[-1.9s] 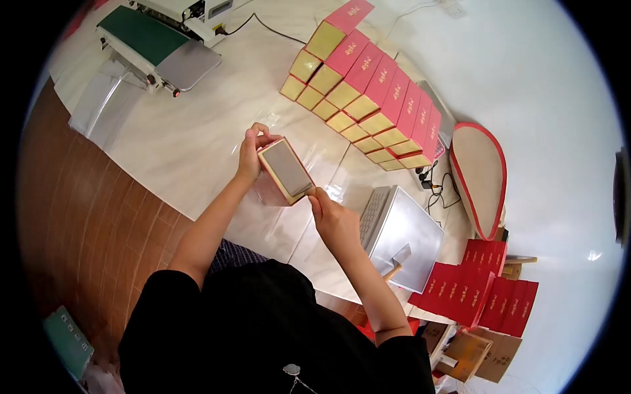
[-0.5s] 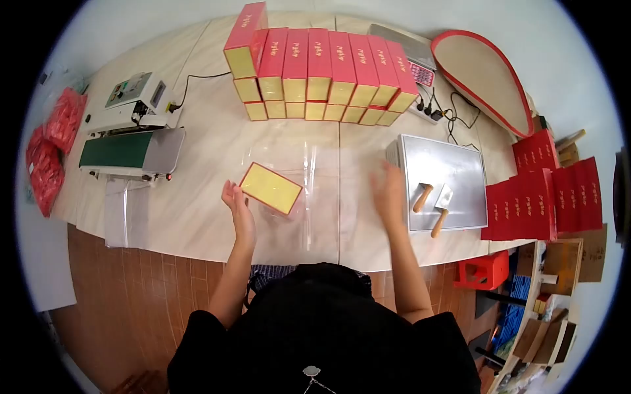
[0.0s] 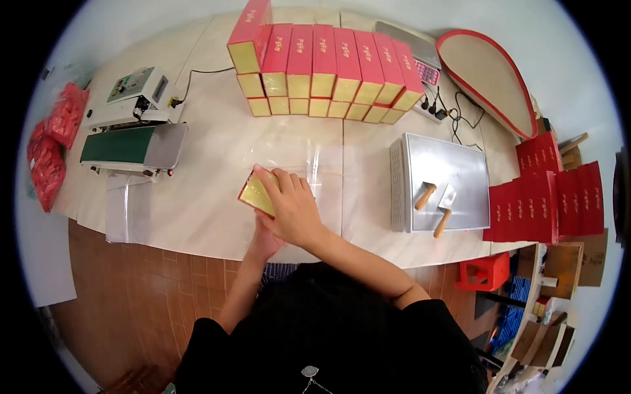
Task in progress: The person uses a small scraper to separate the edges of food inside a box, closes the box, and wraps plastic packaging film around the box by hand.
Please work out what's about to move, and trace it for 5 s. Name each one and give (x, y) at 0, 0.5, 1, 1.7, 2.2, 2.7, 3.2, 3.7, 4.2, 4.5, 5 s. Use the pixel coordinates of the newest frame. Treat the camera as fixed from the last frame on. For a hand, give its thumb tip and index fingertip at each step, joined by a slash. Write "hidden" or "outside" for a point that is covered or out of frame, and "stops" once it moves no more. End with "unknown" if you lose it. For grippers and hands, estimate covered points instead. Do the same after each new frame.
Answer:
red box with gold ends: (260, 193) (270, 190) (273, 196) (268, 193) (272, 196) (272, 196) (270, 195) (267, 197) (270, 198) (268, 197) (264, 196)
metal scraper with wooden handle: (445, 209) (445, 209) (445, 209) (445, 209) (445, 209) (447, 208) (446, 206) (412, 187) (324, 215) (319, 214) (304, 211)
left hand: (259, 205)/(279, 198) (236, 197)/(255, 185) (244, 190)/(245, 167) (234, 182)/(237, 168) (253, 173)/(264, 152) (290, 168)/(291, 166) (306, 197)/(292, 197) (298, 194)/(286, 199) (284, 192)/(275, 190) (271, 194)/(265, 192) (267, 218)/(271, 199)
right hand: (266, 213)/(262, 168) (299, 231)/(310, 199) (280, 213)/(295, 182) (279, 224)/(279, 214) (371, 195)/(377, 196) (445, 224)/(445, 226) (442, 212)/(448, 220) (421, 208)/(422, 208) (357, 226)/(362, 220) (348, 226)/(356, 223) (332, 223)/(340, 218)

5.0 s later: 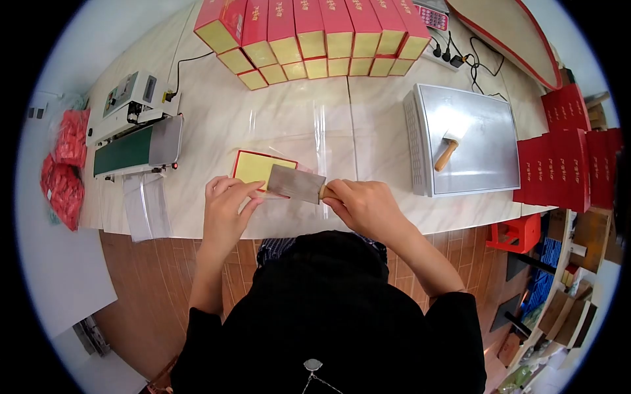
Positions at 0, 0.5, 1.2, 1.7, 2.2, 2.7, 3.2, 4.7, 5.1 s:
red box with gold ends: (264, 173) (267, 173) (267, 172) (267, 172) (270, 174) (272, 177) (273, 174) (268, 176) (278, 162)
metal scraper with wooden handle: (304, 186) (297, 185) (295, 185) (294, 185) (291, 188) (330, 197) (297, 198) (426, 153) (478, 166)
left hand: (259, 202)/(260, 182) (268, 201)/(270, 184) (262, 203)/(270, 178) (265, 198)/(261, 190) (268, 186)/(258, 180) (265, 181)/(259, 175) (266, 171)/(260, 169) (243, 189)/(219, 151) (273, 179)/(256, 138)
right hand: (327, 201)/(337, 195) (317, 201)/(326, 194) (316, 199)/(326, 193) (314, 202)/(324, 195) (311, 212)/(321, 205) (355, 218)/(362, 210) (324, 215)/(328, 205) (447, 171)/(444, 174) (480, 175)/(478, 179)

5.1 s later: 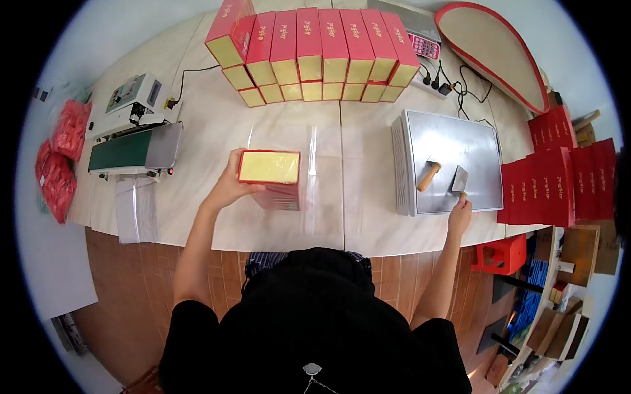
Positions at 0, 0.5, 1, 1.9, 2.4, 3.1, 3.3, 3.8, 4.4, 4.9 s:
red box with gold ends: (271, 174) (324, 176) (314, 193) (280, 189) (272, 187) (274, 187) (273, 187) (273, 188) (272, 187) (264, 189)
metal scraper with wooden handle: (430, 173) (430, 173) (430, 173) (433, 171) (377, 163) (315, 210) (305, 203) (305, 194) (328, 207) (292, 191)
left hand: (265, 190)/(252, 151) (328, 198)/(295, 170) (271, 185)/(289, 171) (272, 184)/(274, 192) (290, 198)/(283, 194) (267, 186)/(260, 181) (268, 191)/(268, 188) (271, 195)/(271, 192) (269, 196)/(268, 191) (231, 198)/(240, 183)
right hand: (462, 196)/(460, 200) (322, 209)/(348, 175) (313, 219)/(342, 186) (430, 172)/(439, 171) (396, 184)/(399, 180) (343, 228)/(346, 219) (330, 217)/(336, 210) (329, 209)/(331, 200) (357, 222)/(357, 211) (316, 209)/(317, 203)

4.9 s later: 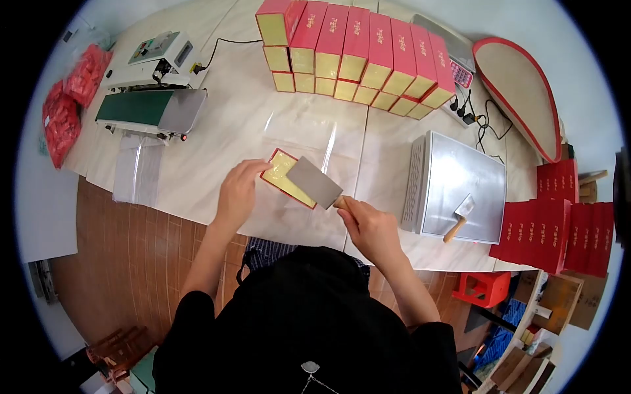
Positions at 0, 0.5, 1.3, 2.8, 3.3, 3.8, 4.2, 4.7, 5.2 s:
red box with gold ends: (290, 178) (299, 179) (302, 180) (297, 177) (300, 181) stops
metal scraper with wooden handle: (321, 187) (309, 190) (327, 220) (337, 214) (292, 180) (295, 181) (299, 182) (305, 184) (453, 188)
left hand: (252, 180)/(267, 167) (293, 192)/(294, 184) (298, 182)/(293, 179) (245, 148)/(272, 146) (246, 151)/(289, 148) (246, 153)/(285, 148) (248, 153)/(285, 149) (247, 154)/(283, 149) (301, 203)/(292, 160)
right hand: (342, 210)/(344, 205) (332, 207)/(334, 202) (361, 227)/(359, 222) (367, 228)/(371, 225) (317, 201)/(330, 200) (317, 200)/(331, 200) (320, 201)/(334, 200) (331, 198)/(344, 199) (455, 197)/(452, 205)

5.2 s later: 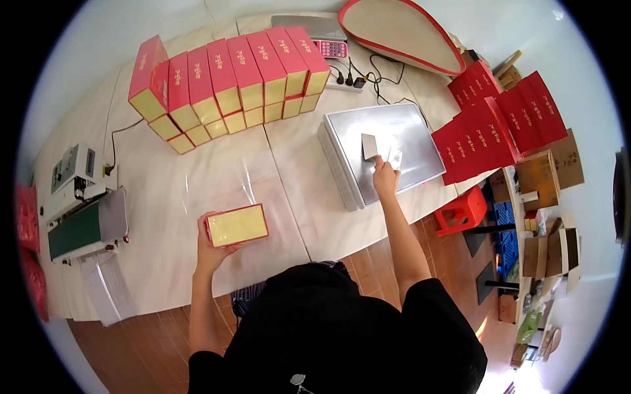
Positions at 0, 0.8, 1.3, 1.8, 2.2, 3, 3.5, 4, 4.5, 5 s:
red box with gold ends: (237, 226) (233, 193) (208, 86) (172, 73) stops
red box with gold ends: (500, 131) (500, 131) (500, 131) (500, 131) (500, 131) (500, 131) (500, 131) (500, 131) (505, 136) (486, 200)
left hand: (244, 243)/(217, 211) (179, 181)/(176, 160) (192, 254)/(177, 252) (192, 257)/(178, 252) (193, 255)/(181, 250) (199, 251)/(186, 243) (194, 249)/(182, 243) (248, 206)/(231, 201) (288, 218)/(275, 208) (478, 207)/(486, 229)
right hand: (377, 158)/(380, 166) (261, 225)/(255, 185) (210, 67)/(224, 52) (160, 63)/(168, 50) (240, 181)/(233, 164) (273, 233)/(283, 211) (417, 178)/(434, 171) (499, 164)/(522, 155) (500, 164)/(516, 153) (494, 236)/(504, 233)

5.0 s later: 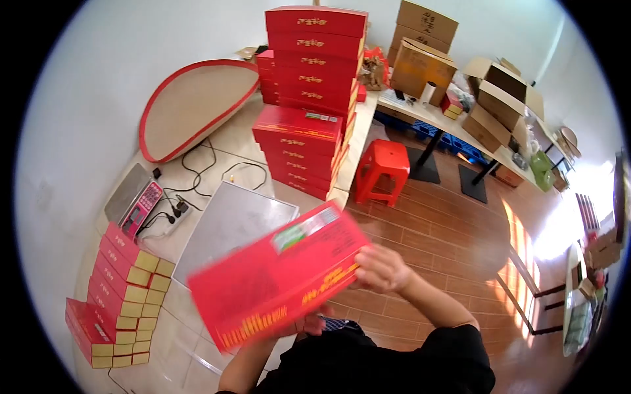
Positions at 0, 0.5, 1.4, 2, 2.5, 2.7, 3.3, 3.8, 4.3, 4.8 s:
red box with gold ends: (281, 276) (204, 364) (195, 385) (189, 375) (190, 377) stops
left hand: (282, 288)/(322, 292) (196, 343)/(213, 339) (202, 393)/(187, 391) unknown
right hand: (355, 272)/(353, 270) (219, 330)/(213, 320) (206, 393)/(189, 374) (202, 387)/(182, 370) (204, 388)/(184, 372) (204, 388)/(185, 371) (202, 388)/(185, 370) outside outside/(196, 388) (192, 387)/(199, 386)

